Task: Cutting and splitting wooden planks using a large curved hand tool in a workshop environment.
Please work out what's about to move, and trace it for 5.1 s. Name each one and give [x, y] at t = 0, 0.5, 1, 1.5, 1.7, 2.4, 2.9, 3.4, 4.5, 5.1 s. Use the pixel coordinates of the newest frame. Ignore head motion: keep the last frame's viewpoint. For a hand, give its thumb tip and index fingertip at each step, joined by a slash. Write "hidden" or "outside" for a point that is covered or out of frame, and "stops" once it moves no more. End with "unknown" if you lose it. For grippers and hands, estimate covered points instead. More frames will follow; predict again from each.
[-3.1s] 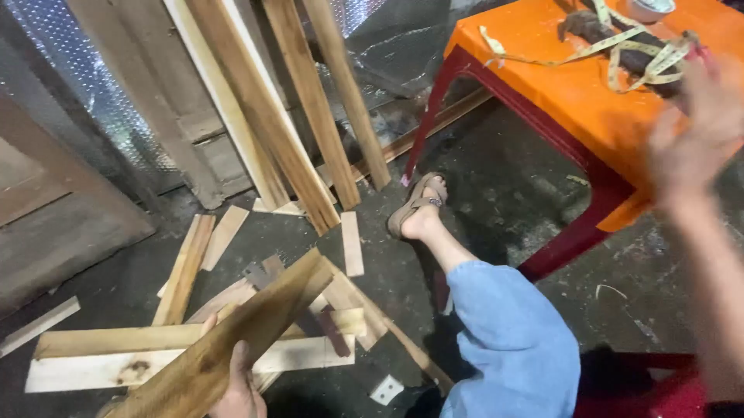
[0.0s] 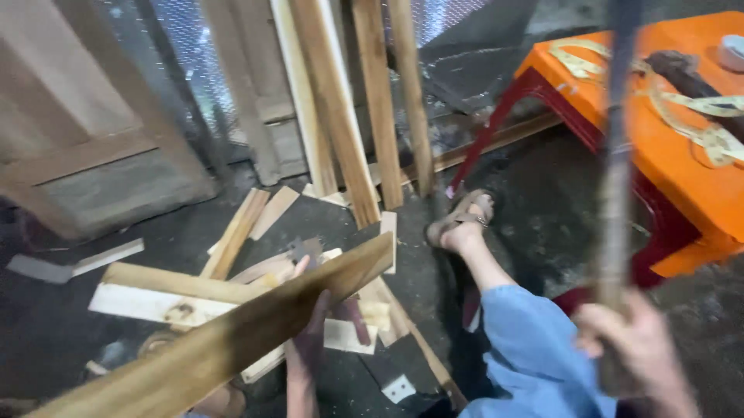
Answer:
long brown wooden plank: [221, 337] [222, 350] [83, 368] [101, 369] [120, 358] [113, 371] [114, 378] [117, 388] [134, 373] [138, 363]
curved billhook with wooden handle: [616, 186] [417, 254] [392, 277] [322, 312] [305, 330] [302, 333] [317, 332] [323, 317] [334, 335] [354, 314]
left hand: [328, 292]/[305, 260] [291, 284]/[279, 265] [239, 288]/[226, 280] [265, 282]/[252, 277] [272, 276]/[277, 276] [273, 279]/[265, 272] [270, 285]/[263, 282] [270, 285]/[261, 270] [250, 298]/[214, 286] [239, 305]/[217, 292]
right hand: [487, 199]/[477, 193] [398, 293]/[404, 278] [387, 317]/[391, 306] [359, 341]/[344, 319] [347, 352]/[331, 333] [346, 356]/[330, 337] [349, 352]/[334, 332] [352, 344]/[341, 326] [363, 347]/[353, 326] [378, 329]/[367, 310]

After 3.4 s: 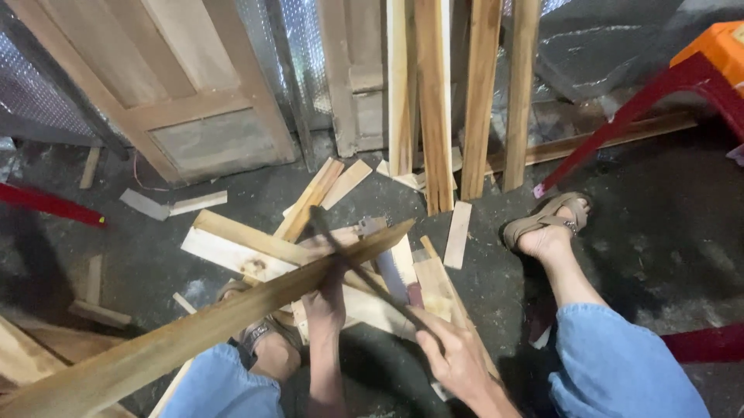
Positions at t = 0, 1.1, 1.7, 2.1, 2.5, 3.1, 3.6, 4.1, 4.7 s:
long brown wooden plank: [203, 327] [219, 319] [225, 312] [237, 310] [244, 306] [267, 305] [270, 305] [270, 306] [268, 311]
curved billhook with wooden handle: [393, 302] [400, 322] [421, 303] [438, 295] [440, 295] [445, 297] [440, 300] [431, 304] [438, 296]
left hand: [345, 258]/[337, 242] [325, 269]/[293, 250] [317, 275]/[299, 258] [315, 275]/[307, 262] [310, 283]/[283, 271] [300, 294]/[284, 293] [303, 297]/[286, 297] [299, 299]/[283, 300] [314, 291]/[296, 282]
right hand: [420, 336]/[410, 314] [429, 341]/[421, 317] [444, 325]/[435, 302] [454, 314]/[447, 292] [454, 318]/[448, 294] [457, 318]/[452, 296] [452, 322]/[445, 299] [452, 327]/[445, 304] [458, 308]/[449, 290]

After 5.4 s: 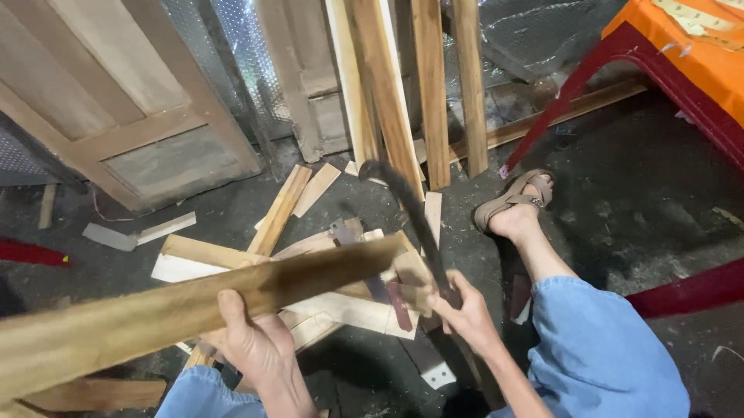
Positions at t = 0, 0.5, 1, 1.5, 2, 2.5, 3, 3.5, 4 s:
long brown wooden plank: [186, 311] [212, 300] [228, 350] [284, 338] [283, 335] [277, 338] [276, 334] [276, 338] [279, 340]
curved billhook with wooden handle: [439, 273] [460, 261] [420, 290] [400, 303] [399, 306] [409, 303] stops
left hand: [229, 295]/[184, 284] [263, 314]/[292, 257] [244, 348]/[262, 307] [286, 350]/[297, 316] [263, 370]/[279, 326] [257, 360]/[275, 317] [265, 352]/[279, 311] [281, 341]/[292, 305] [273, 351]/[285, 312]
right hand: [429, 299]/[434, 285] [428, 284]/[439, 289] [433, 304]/[425, 298] [414, 312]/[408, 308] [416, 315]/[406, 305] [422, 309]/[414, 304] [423, 305]/[410, 298] [425, 317]/[412, 302] [424, 313]/[414, 303]

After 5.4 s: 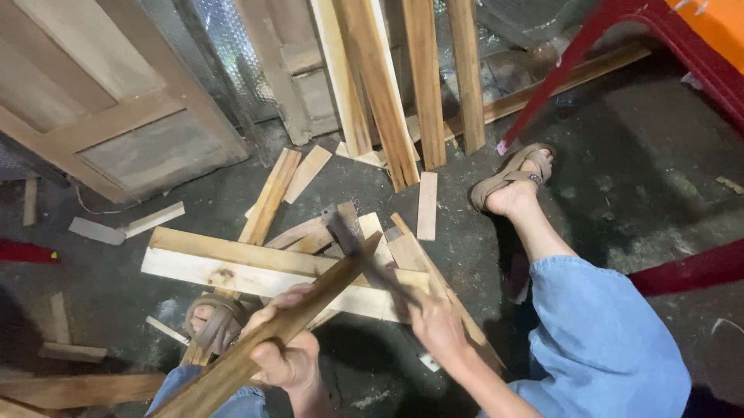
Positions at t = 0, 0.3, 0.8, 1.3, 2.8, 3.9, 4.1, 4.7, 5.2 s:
long brown wooden plank: [263, 341] [261, 342] [224, 351] [171, 363] [175, 390] [272, 360] [270, 356] [284, 328] [385, 316]
curved billhook with wooden handle: [401, 293] [403, 290] [441, 273] [462, 264] [470, 278] stops
reddish sandpaper strip: [384, 295] [384, 295] [384, 295] [384, 295] [381, 297] [409, 243] [414, 238] [492, 207] [490, 191]
left hand: [261, 349]/[273, 307] [256, 352]/[268, 311] [216, 354]/[234, 316] [183, 346]/[204, 316] [213, 363]/[238, 322] [251, 388]/[266, 345] [273, 364]/[267, 338] [276, 285]/[315, 245] [404, 287]/[422, 282]
right hand: [414, 305]/[407, 286] [412, 294]/[405, 285] [441, 270]/[446, 275] [459, 269]/[467, 250] [390, 300]/[402, 295] [433, 263]/[431, 236] [432, 250]/[430, 222] [488, 218]/[497, 205] [482, 204]/[489, 180]

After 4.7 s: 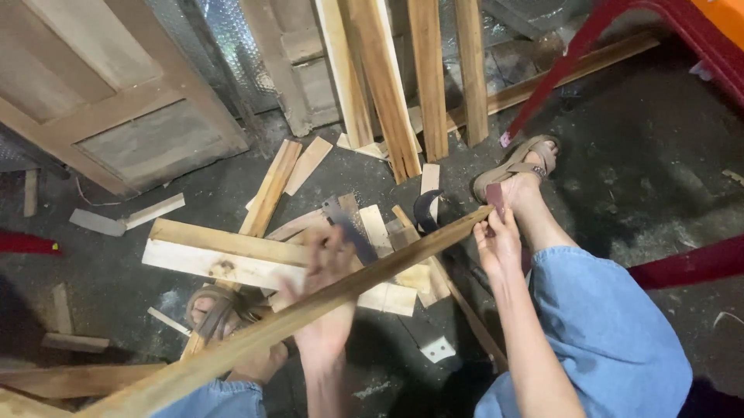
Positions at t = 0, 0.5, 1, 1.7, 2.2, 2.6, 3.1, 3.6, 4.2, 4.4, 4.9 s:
long brown wooden plank: [285, 320] [386, 310] [398, 307] [394, 298] [398, 300] [399, 294] [400, 288] [403, 292] stops
reddish sandpaper strip: [495, 201] [489, 187] [465, 177] [452, 180] [462, 174] [448, 189] [444, 201] [454, 190] [470, 167] [468, 169] [474, 163]
left hand: [277, 277]/[316, 238] [405, 281]/[424, 276] [405, 286]/[424, 262] [400, 291]/[417, 264] [400, 291]/[419, 268] [403, 291]/[421, 265] [401, 292]/[415, 252] [404, 300]/[419, 250] [405, 298]/[420, 247] [405, 296]/[418, 248] [407, 295]/[424, 252]
right hand: [490, 213]/[500, 199] [485, 198]/[492, 174] [488, 219]/[466, 188] [475, 219]/[460, 188] [479, 217]/[459, 183] [474, 222]/[459, 190] [482, 224]/[454, 198] [488, 216]/[462, 188] [486, 208]/[468, 177] [486, 210]/[468, 176] [490, 207]/[478, 170]

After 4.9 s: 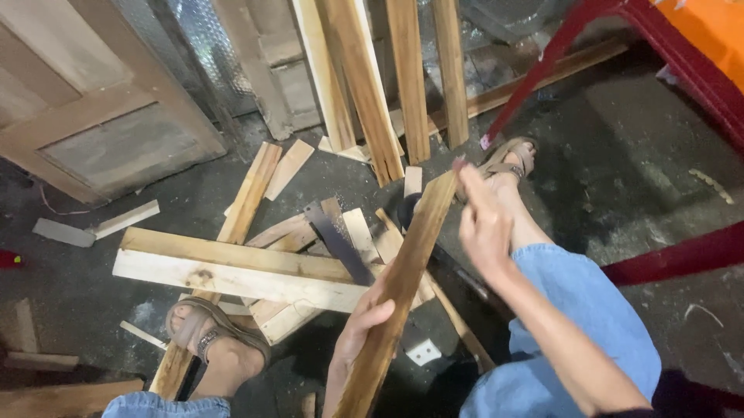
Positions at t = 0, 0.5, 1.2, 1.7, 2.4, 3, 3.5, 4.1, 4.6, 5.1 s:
long brown wooden plank: [395, 300] [403, 297] [381, 294] [376, 301] [377, 298] [372, 305] [388, 308] [397, 305] stops
reddish sandpaper strip: [459, 166] [477, 163] [430, 170] [409, 213] [376, 280] [398, 267] [444, 175] [455, 170] [458, 167] [451, 172]
left hand: [394, 303]/[411, 257] [398, 305]/[413, 256] [377, 297]/[397, 255] [380, 287]/[396, 263] [376, 293]/[395, 260] [375, 302]/[394, 253] [394, 307]/[410, 258] [399, 306]/[416, 260] [397, 301]/[413, 257] [395, 300]/[410, 258]
right hand: [476, 210]/[463, 173] [486, 209]/[477, 171] [448, 215]/[426, 187] [416, 258]/[413, 233] [414, 285]/[392, 272] [425, 277]/[395, 272] [472, 210]/[450, 178] [472, 216]/[454, 179] [470, 216]/[458, 179] [468, 218]/[450, 182]

